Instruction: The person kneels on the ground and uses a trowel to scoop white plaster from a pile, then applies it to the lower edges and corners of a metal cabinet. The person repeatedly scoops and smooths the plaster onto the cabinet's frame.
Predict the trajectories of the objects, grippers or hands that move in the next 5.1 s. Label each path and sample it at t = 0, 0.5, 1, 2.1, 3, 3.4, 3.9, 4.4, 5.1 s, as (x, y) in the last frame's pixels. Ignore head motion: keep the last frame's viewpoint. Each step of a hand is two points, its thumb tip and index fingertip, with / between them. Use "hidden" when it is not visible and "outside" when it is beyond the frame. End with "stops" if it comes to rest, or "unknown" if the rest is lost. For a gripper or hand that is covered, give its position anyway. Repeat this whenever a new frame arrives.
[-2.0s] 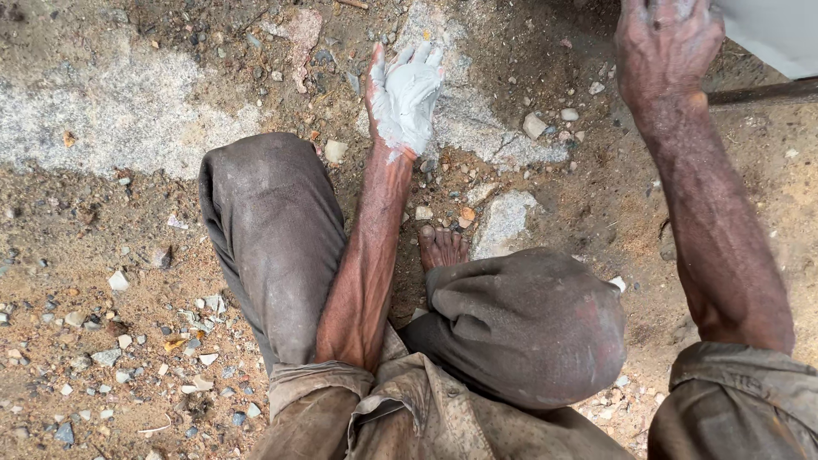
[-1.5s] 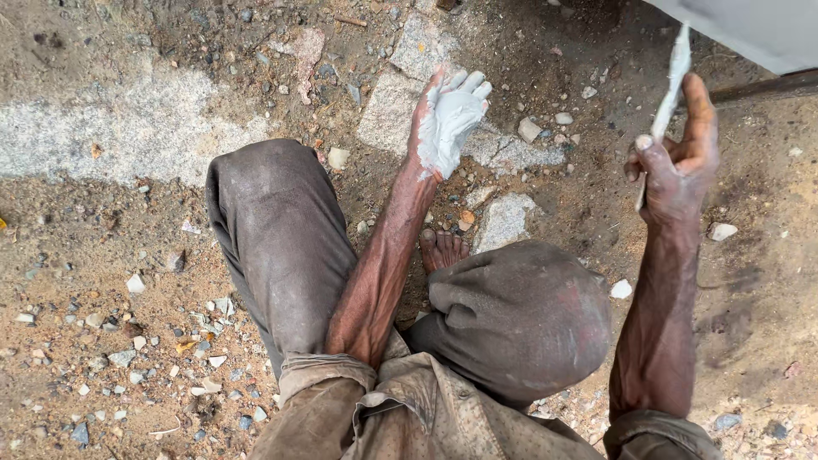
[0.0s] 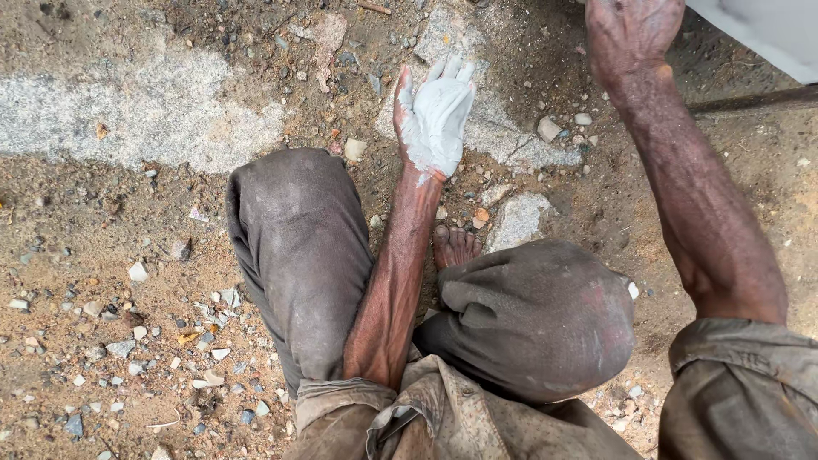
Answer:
T-shaped putty scraper: hidden hidden (658, 151) (528, 52) (558, 123) (569, 151) (565, 149) (557, 175) (482, 81)
left hand: (399, 67)/(445, 52) (406, 65)/(447, 58) (456, 79)/(499, 85) (346, 70)/(399, 46) (377, 63)/(428, 55) (445, 69)/(517, 71) (491, 43)/(522, 62) (547, 65)/(540, 86) outside

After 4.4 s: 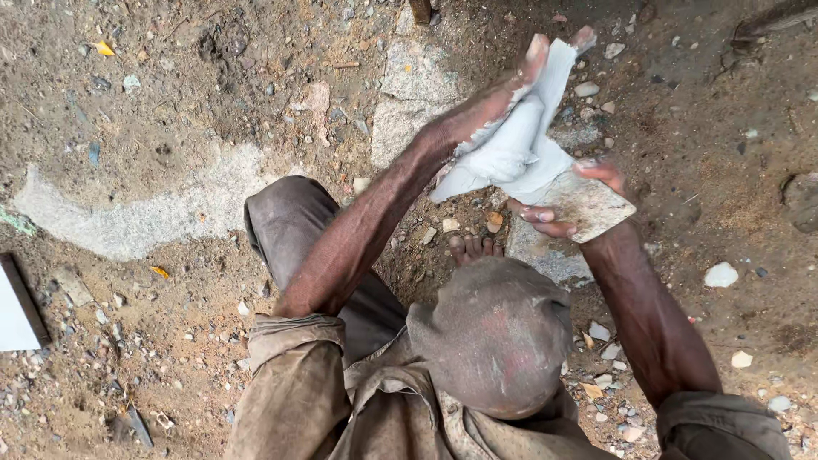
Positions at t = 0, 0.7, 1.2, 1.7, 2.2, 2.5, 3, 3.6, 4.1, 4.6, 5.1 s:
T-shaped putty scraper: (539, 166) (421, 104) (262, 145) outside hidden hidden hidden hidden hidden hidden hidden
left hand: (495, 58)/(528, 67) (243, 69)/(317, 21) (200, 152)/(233, 59) outside unknown
right hand: (583, 169)/(518, 149) (470, 87)/(411, 112) (326, 180)/(239, 130) unknown

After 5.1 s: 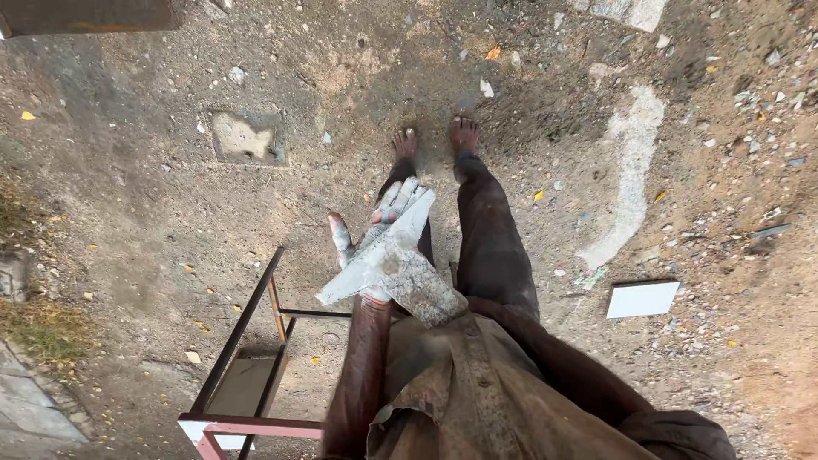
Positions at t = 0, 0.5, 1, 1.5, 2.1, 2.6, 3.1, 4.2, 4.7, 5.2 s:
T-shaped putty scraper: (399, 262) (384, 193) (466, 93) (490, 52) (525, 78) (501, 85) (501, 78) (510, 83) (524, 76) outside
left hand: (325, 223)/(383, 199) (347, 136)/(402, 139) (448, 36)/(494, 45) outside/(524, 1) (496, 0)/(530, 11) (525, 30)/(541, 17) outside/(534, 12) outside outside outside/(512, 12)
right hand: (442, 299)/(441, 292) (464, 208)/(454, 205) (464, 126)/(486, 91) (474, 85)/(496, 44) (515, 95)/(533, 66) (522, 97)/(497, 78) (521, 91)/(495, 79) (498, 105)/(521, 74) (524, 97)/(522, 68) outside

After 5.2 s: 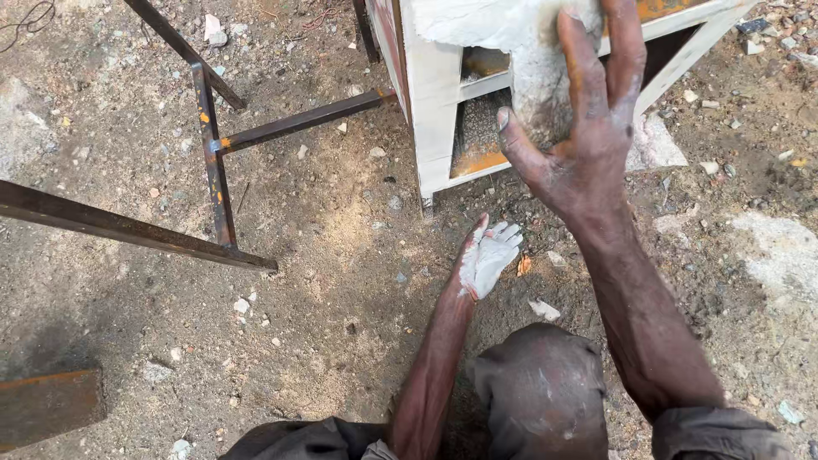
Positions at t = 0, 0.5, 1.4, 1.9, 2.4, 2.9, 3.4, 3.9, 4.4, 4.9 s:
T-shaped putty scraper: (534, 45) (518, 35) (505, 19) (506, 16) (521, 6) (510, 39) (515, 13) (590, 38) outside outside
left hand: (485, 202)/(513, 214) (485, 208)/(513, 221) (490, 215)/(513, 227) (490, 223)/(514, 236) (498, 217)/(520, 228) (493, 220)/(516, 232) (496, 217)/(518, 229) (499, 219)/(521, 232) (496, 224)/(519, 238) (508, 223)/(532, 235)
right hand: (516, 117)/(575, 33) (489, 83)/outside (480, 90)/(532, 8) (483, 93)/(533, 9) (494, 84)/outside (496, 111)/(536, 29) (488, 80)/outside (550, 111)/(611, 46) (549, 53)/outside (574, 59)/outside

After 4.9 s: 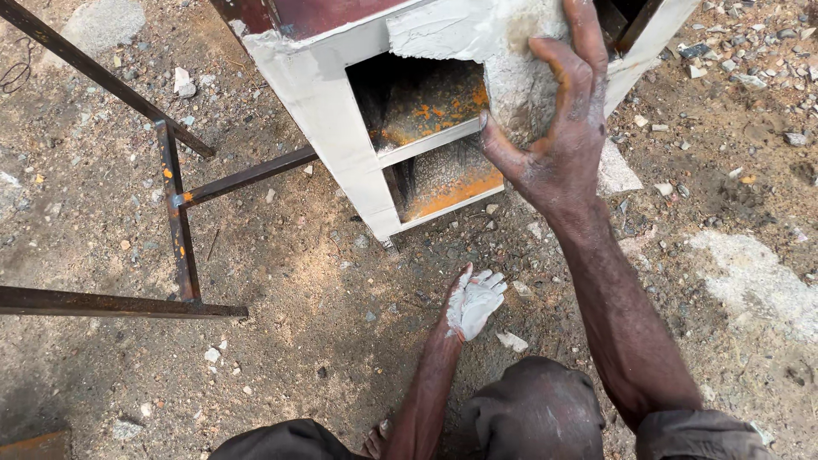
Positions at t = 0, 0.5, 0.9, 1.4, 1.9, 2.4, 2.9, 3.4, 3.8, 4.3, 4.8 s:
T-shaped putty scraper: (514, 49) (505, 49) (527, 65) (485, 57) (489, 60) (584, 188) (464, 287) (484, 110) (439, 71) (443, 108) (602, 62)
left hand: (469, 257)/(497, 265) (472, 261)/(499, 271) (476, 260)/(506, 267) (476, 263)/(503, 270) (473, 270)/(502, 278) (395, 243)/(441, 213) (380, 249)/(422, 209) (356, 250)/(399, 218) (371, 252)/(412, 225) (384, 253)/(425, 231) (397, 247)/(435, 227)
right hand: (490, 118)/(539, 49) (486, 111)/(533, 45) (502, 140)/(546, 83) (472, 123)/(509, 56) (474, 119)/(515, 48) (608, 241)/(568, 173) (494, 333)/(473, 277) (468, 180)/(498, 107) (433, 135)/(458, 57) (446, 170)/(462, 90) (618, 149)/(620, 39)

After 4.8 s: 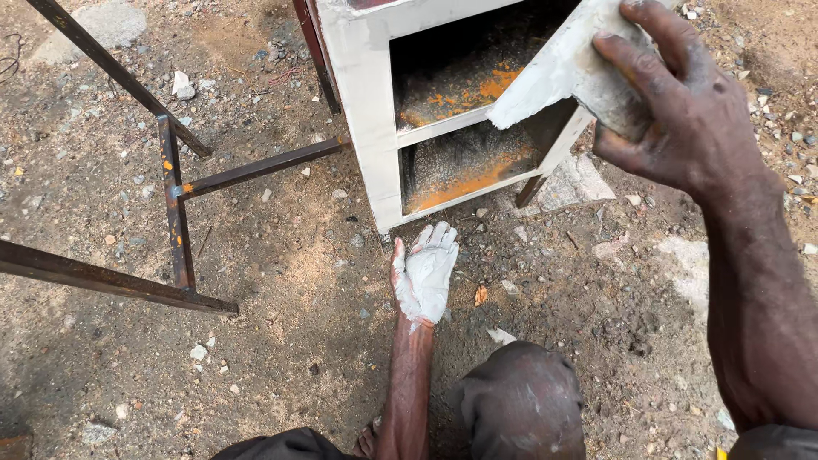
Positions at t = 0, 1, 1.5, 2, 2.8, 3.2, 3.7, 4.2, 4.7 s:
T-shaped putty scraper: (591, 64) (549, 254) (506, 312) (588, 105) (551, 48) (567, 48) (555, 42) (560, 46) (531, 98)
left hand: (396, 240)/(432, 224) (373, 228)/(440, 195) (475, 208)/(488, 217) (431, 234)/(455, 238) (443, 252)/(470, 253) (448, 254)/(474, 257) (448, 260)/(475, 263) (450, 256)/(477, 257) (454, 258)/(482, 262)
right hand: (603, 139)/(605, 44) (571, 264)/(528, 247) (522, 332)/(500, 295) (570, 168)/(607, 108) (525, 108)/(575, 42) (543, 112)/(596, 41) (530, 108)/(582, 36) (532, 110)/(587, 35) (529, 148)/(558, 73)

